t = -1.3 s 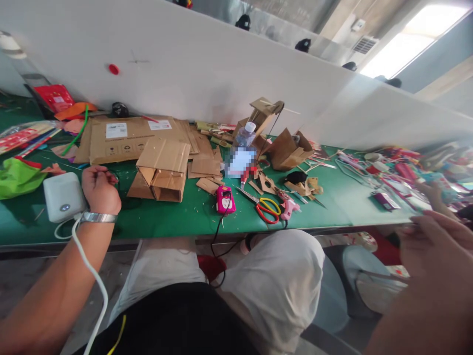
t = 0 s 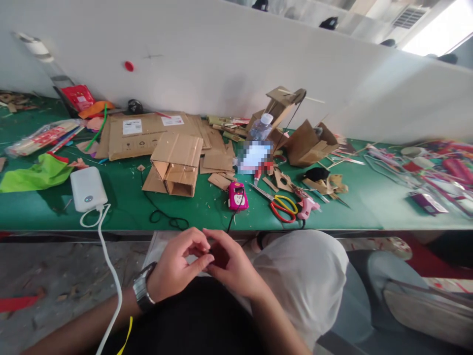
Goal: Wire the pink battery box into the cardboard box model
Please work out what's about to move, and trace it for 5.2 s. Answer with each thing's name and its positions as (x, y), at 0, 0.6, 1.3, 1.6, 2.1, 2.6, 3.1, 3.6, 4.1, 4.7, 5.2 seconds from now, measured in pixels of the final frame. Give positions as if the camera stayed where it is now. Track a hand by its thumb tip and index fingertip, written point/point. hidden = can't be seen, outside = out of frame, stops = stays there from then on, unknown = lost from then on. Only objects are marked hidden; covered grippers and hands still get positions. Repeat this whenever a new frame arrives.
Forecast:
black string: (163, 217) (212, 231) (150, 215) (149, 216) (197, 234) (222, 228) (230, 218) (197, 218) (181, 211) (183, 211) (177, 211)
left hand: (208, 253)/(207, 251) (185, 228)/(185, 216) (199, 236)/(192, 248) (195, 247)/(193, 249) (157, 214)/(145, 224) (142, 198)/(134, 213) (140, 183)/(139, 181) (159, 214)/(161, 187) (213, 253)/(218, 245) (184, 219)/(184, 229) (215, 237)/(223, 222)
right hand: (205, 263)/(202, 235) (306, 239)/(293, 240) (177, 259)/(176, 246) (188, 256)/(194, 269) (249, 243)/(249, 263) (312, 241)/(307, 257) (338, 243)/(330, 254) (254, 233)/(252, 245) (212, 253)/(214, 265) (257, 231)/(253, 243) (232, 241)/(228, 241)

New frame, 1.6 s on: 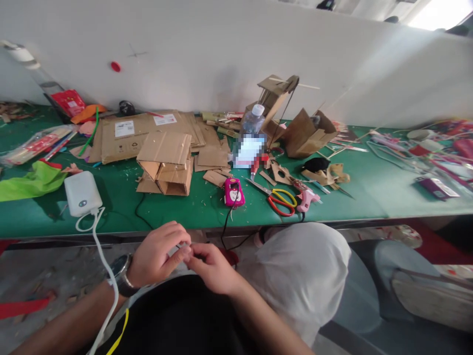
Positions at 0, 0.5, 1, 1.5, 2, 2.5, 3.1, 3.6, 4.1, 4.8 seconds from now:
black string: (140, 217) (191, 233) (215, 225) (223, 215) (189, 216) (174, 210) (175, 210) (169, 211) (160, 205) (171, 187)
left hand: (188, 246)/(187, 248) (151, 214)/(140, 225) (136, 200)/(129, 214) (133, 184)/(132, 183) (154, 214)/(153, 187) (207, 251)/(213, 243) (178, 218)/(178, 228) (208, 235)/(217, 219) (233, 208)/(231, 208) (230, 182)/(227, 186)
right hand: (181, 256)/(189, 268) (242, 239)/(244, 259) (307, 234)/(304, 251) (334, 235)/(327, 247) (247, 229)/(246, 241) (206, 251)/(208, 263) (250, 226)/(247, 239) (226, 238)/(223, 239) (231, 211)/(224, 210) (233, 189)/(232, 186)

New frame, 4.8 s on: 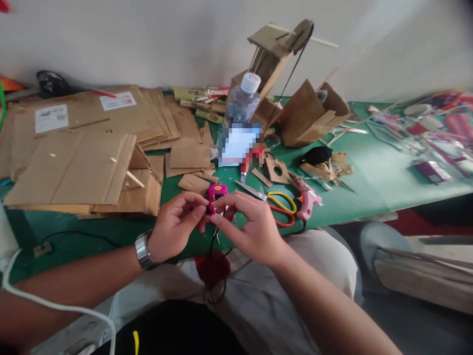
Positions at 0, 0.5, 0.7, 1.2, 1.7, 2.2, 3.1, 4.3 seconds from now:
black string: (100, 238) (101, 233) (101, 233) (100, 234) (99, 234) (101, 235) (100, 234) (176, 261)
left hand: (208, 206)/(206, 207) (207, 208)/(204, 208) (205, 207)/(204, 207) (207, 212)/(206, 217) (205, 210)/(205, 218) (206, 211)/(205, 217) (207, 209)/(204, 219) (203, 205)/(203, 215)

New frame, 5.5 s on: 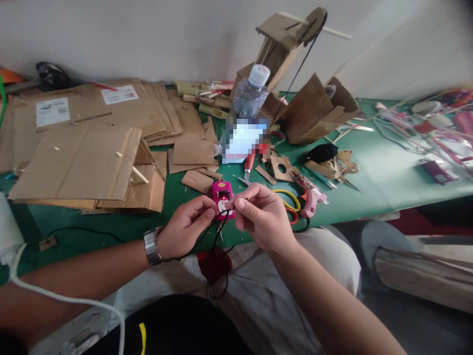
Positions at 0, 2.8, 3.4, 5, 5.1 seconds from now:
black string: (219, 215) (69, 245) (72, 245) (66, 258) (65, 260)
cardboard house model: (93, 170) (133, 205) (139, 197) hidden (151, 202)
left hand: (217, 208)/(216, 216) (157, 213)/(154, 221) (154, 208)/(148, 207) unknown
right hand: (236, 198)/(242, 204) (158, 217)/(157, 215) (152, 217)/(158, 225) (160, 210)/(155, 189) (160, 211)/(157, 192)

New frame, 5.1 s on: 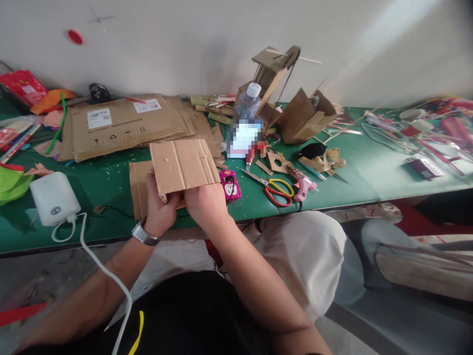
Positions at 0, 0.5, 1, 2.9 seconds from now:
left hand: (178, 187)/(165, 168) (179, 186)/(168, 169) (179, 185)/(173, 175) (182, 182)/(174, 171)
right hand: (184, 185)/(181, 174) (186, 188)/(186, 187) (184, 186)/(181, 181) unknown

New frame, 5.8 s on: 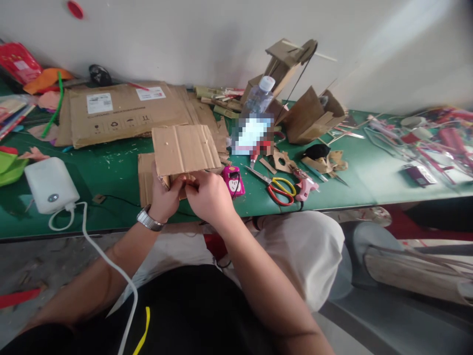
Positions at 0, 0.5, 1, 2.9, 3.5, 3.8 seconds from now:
black string: (181, 214) (184, 213) (186, 212) (191, 209) (193, 208) (195, 211)

